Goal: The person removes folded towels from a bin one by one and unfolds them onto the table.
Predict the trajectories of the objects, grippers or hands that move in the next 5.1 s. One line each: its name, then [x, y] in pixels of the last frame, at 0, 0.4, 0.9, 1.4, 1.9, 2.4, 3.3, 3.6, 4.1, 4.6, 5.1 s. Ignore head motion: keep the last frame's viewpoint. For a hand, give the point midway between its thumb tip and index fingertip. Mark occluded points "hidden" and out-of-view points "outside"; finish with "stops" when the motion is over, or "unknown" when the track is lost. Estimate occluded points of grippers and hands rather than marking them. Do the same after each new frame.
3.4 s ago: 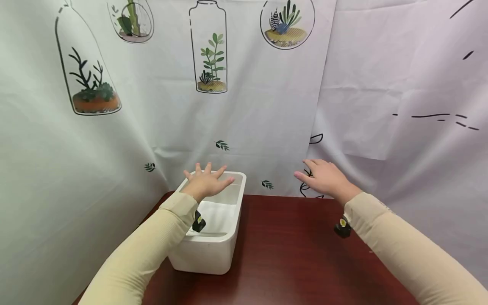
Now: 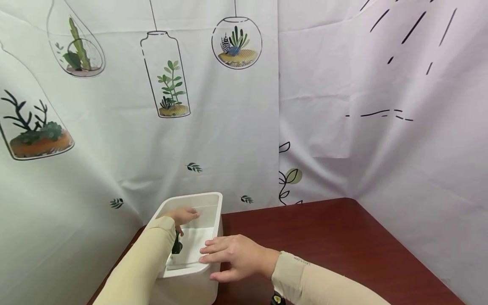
white towel: [192, 246] [192, 246] [192, 246] [194, 249] [194, 248] [194, 247] [194, 238] [191, 233] [188, 225] [184, 216] [181, 202]
left hand: [192, 218] [198, 229] [196, 235] [196, 239] [192, 243] [190, 240] [187, 227] [186, 220] [181, 211] [175, 201] [173, 185]

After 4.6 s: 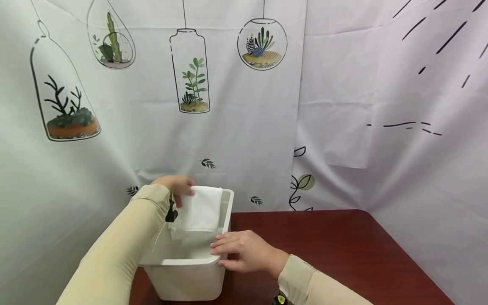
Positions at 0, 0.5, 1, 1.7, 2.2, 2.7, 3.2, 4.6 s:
white towel: [198, 209] [198, 195] [203, 185] [209, 175] [219, 171] [232, 176] [244, 182] [265, 189]
left hand: [189, 195] [188, 178] [192, 169] [199, 157] [209, 152] [224, 158] [236, 165] [248, 170]
right hand: [211, 262] [211, 262] [213, 262] [217, 238] [228, 205] [249, 171] [262, 160] [280, 167]

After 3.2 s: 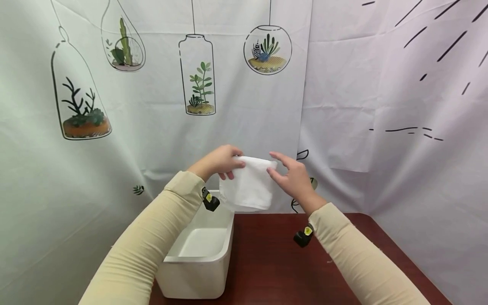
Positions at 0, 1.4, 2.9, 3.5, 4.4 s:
white towel: [248, 183] [268, 190] [277, 221] [279, 248] [283, 275]
left hand: [241, 166] [252, 171] [259, 200] [260, 225] [263, 255]
right hand: [266, 162] [283, 169] [294, 200] [296, 224] [300, 251]

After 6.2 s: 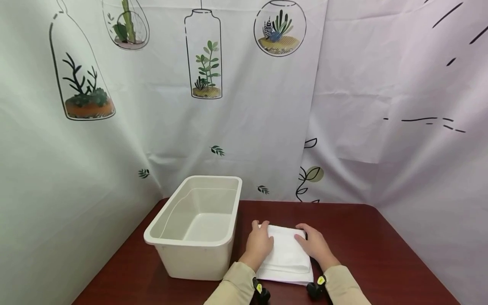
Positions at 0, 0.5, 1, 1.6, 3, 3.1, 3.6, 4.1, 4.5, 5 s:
left hand: [267, 234] [269, 238] [270, 244] [268, 245] [274, 270] stops
right hand: [295, 234] [298, 229] [277, 239] [285, 241] [302, 269] [301, 270] [301, 260] [297, 242] [295, 232] [295, 221]

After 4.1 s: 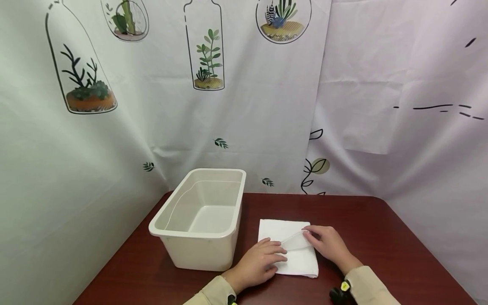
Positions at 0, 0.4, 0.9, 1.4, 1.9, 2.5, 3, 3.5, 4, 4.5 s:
white towel: [287, 246] [288, 246] [287, 242] [286, 236] [286, 231] stops
right hand: [302, 236] [300, 225] [300, 214] [298, 200] [299, 192] [298, 189] [299, 193] [290, 197] [282, 204] [298, 195]

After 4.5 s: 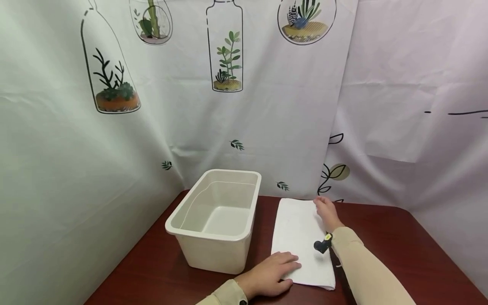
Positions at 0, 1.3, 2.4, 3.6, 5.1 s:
white towel: [300, 239] [300, 239] [305, 236] [307, 238] [323, 239]
left hand: [294, 277] [278, 254] [280, 258] [290, 262] [290, 262]
right hand: [315, 201] [287, 245] [289, 256] [333, 245] [388, 266]

